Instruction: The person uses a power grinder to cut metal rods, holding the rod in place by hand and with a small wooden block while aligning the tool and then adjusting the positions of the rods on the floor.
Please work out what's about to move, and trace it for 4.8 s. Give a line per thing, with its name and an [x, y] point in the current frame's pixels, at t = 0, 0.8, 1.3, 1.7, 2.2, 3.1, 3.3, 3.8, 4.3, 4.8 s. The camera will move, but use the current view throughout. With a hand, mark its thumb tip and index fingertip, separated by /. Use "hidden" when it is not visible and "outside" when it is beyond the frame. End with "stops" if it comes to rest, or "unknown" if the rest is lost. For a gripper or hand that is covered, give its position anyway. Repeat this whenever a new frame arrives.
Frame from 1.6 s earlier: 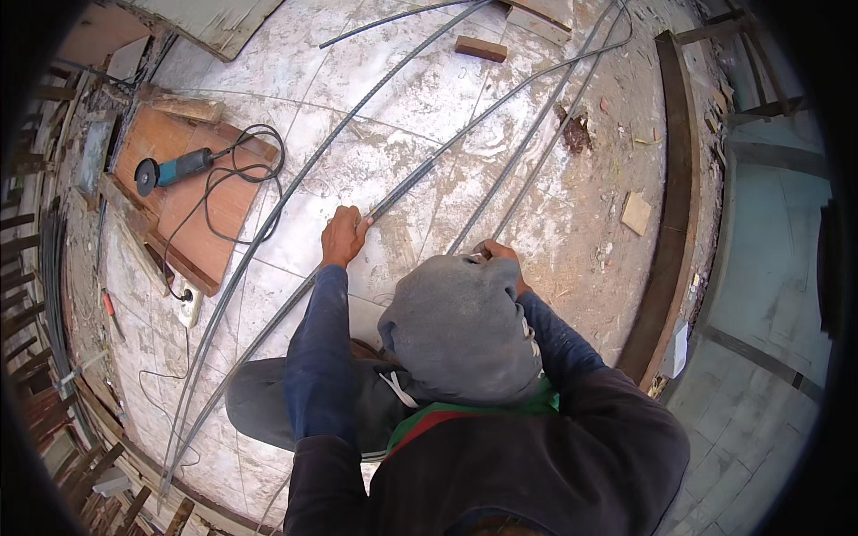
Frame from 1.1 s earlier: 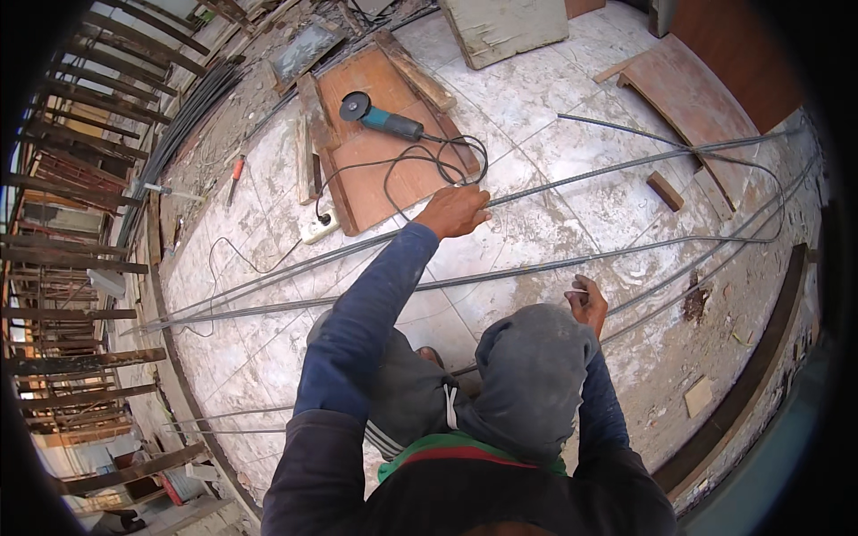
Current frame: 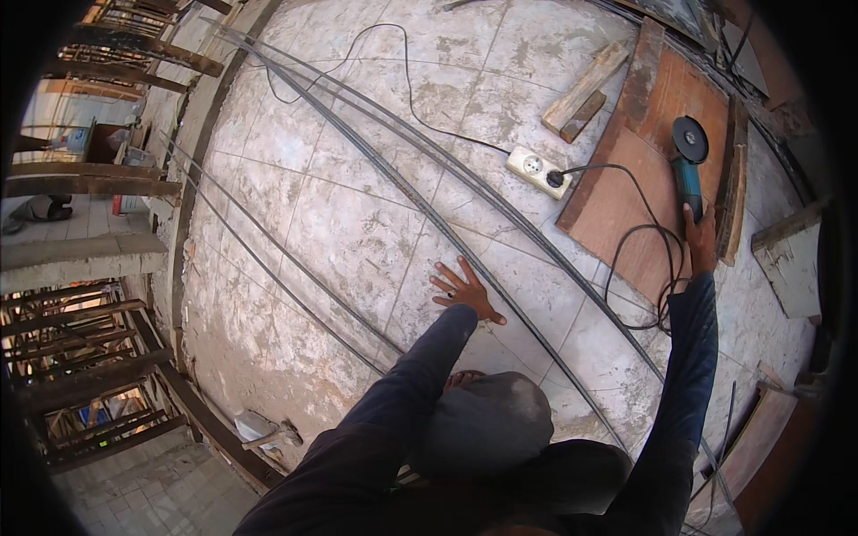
teal angle grinder: [688, 174] [724, 267] [711, 475] [705, 498] [664, 525] [622, 525] [618, 527] [615, 525] [614, 511] [620, 523]
left hand: [507, 320]/[455, 261] [508, 307]/[460, 248] [550, 277]/[599, 245] [633, 478]/[681, 453] [596, 511]/[623, 495] [574, 516]/[597, 491] [575, 519]/[591, 498] [574, 522]/[585, 503] [578, 496]/[586, 482] [556, 439]/[554, 427]
right hand: [688, 205]/[711, 201] [703, 290]/[703, 281] [700, 467]/[715, 443] [702, 501]/[704, 490] [668, 534]/[682, 500] [618, 535]/[630, 503] [613, 534]/[625, 503] [614, 529]/[619, 499] [623, 496]/[606, 485] [617, 508]/[614, 504]

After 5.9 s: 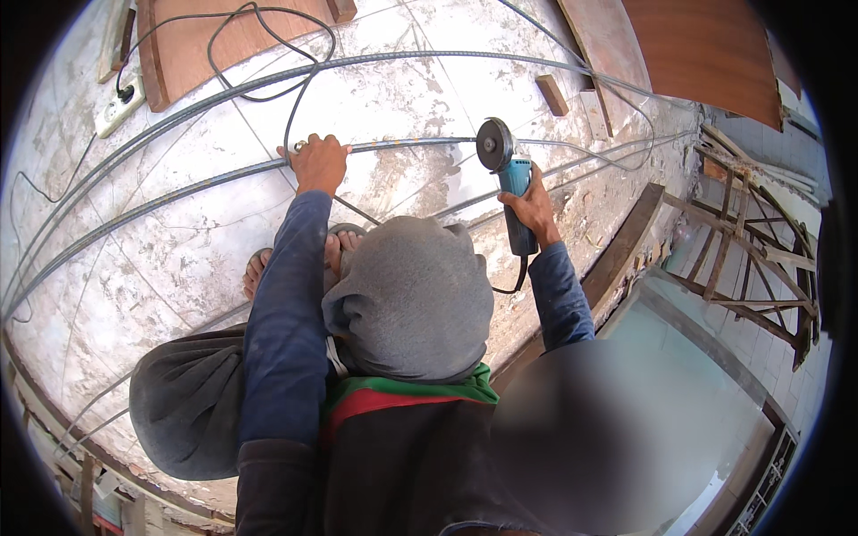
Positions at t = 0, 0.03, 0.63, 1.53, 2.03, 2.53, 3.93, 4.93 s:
teal angle grinder: [513, 178] [515, 181] [509, 184] [507, 175] [507, 172] [506, 173] [502, 212] [462, 132]
long rebar with hooked end: [382, 146] [382, 147] [378, 145] [374, 146] [372, 146] [373, 147] [376, 148] [337, 140]
straight rebar rod: [261, 166] [261, 168] [256, 168] [254, 167] [257, 166] [259, 166] [255, 168] [240, 164]
left hand: [346, 147]/[328, 149] [344, 148]/[325, 150] [344, 153]/[333, 148] [344, 150]/[333, 152] [346, 149]/[336, 146] [348, 149]/[340, 148] [347, 151]/[345, 147] outside
right hand: [505, 197]/[535, 161] [506, 197]/[534, 161] [502, 204]/[531, 173] [498, 196]/[527, 171] [497, 194]/[526, 167] [497, 194]/[525, 168] [491, 225]/[509, 217] [441, 143]/[460, 126]

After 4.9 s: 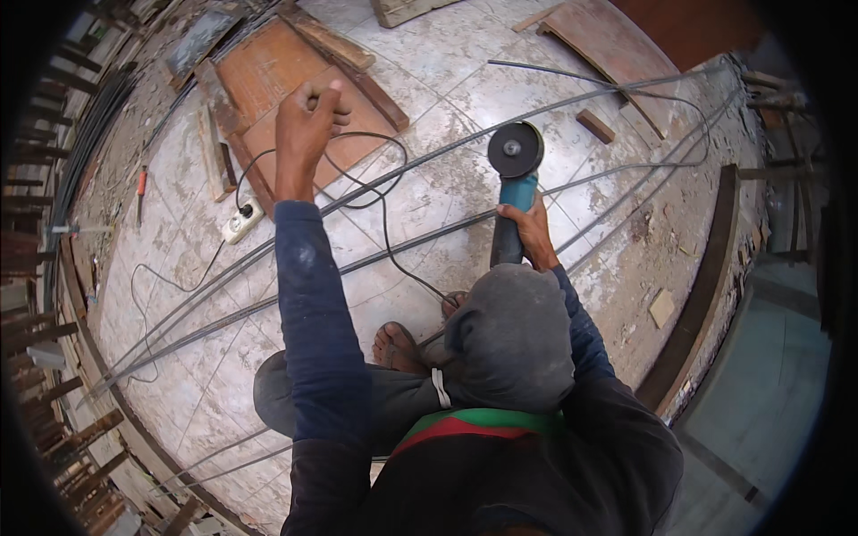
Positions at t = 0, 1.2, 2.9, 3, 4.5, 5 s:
teal angle grinder: [516, 192] [405, 187] [426, 215] [430, 212] [456, 216] [516, 209]
small wooden block: [595, 126] [595, 126] [515, 210] [514, 199] [518, 200] hidden
left hand: [340, 81]/[339, 98] [434, 239]/[406, 213] [463, 263]/[435, 239] [464, 262]/[437, 237] [484, 265]/[460, 240] [525, 271]/[494, 239]
right hand: [501, 207]/[515, 187] [576, 151]/[588, 147] [508, 229]/[523, 213] [508, 222]/[523, 208] [523, 213]/[542, 202] [515, 214]/[509, 206]

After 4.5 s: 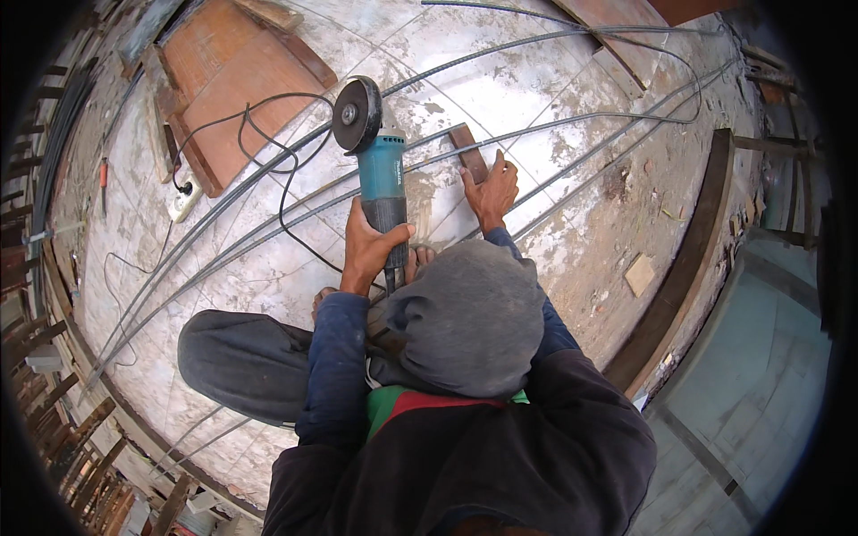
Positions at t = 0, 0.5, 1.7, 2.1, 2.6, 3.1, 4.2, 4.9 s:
teal angle grinder: [379, 172] [453, 162] [537, 197] [551, 187] [542, 169] [536, 162] stops
long rebar with hooked end: [349, 194] [349, 194] [349, 194] [349, 194] [368, 187] [365, 188] [362, 189] [356, 190]
left hand: [411, 226]/[387, 197] [463, 233]/[433, 196] [519, 241]/[506, 217] [502, 236]/[493, 222] [380, 184]/[367, 192] [385, 187]/[364, 197] stops
right hand: [475, 166]/[498, 154] [447, 167]/[446, 158] [559, 201]/[532, 192] [528, 191]/[545, 183] [534, 191]/[545, 171] [532, 187]/[550, 161] stops

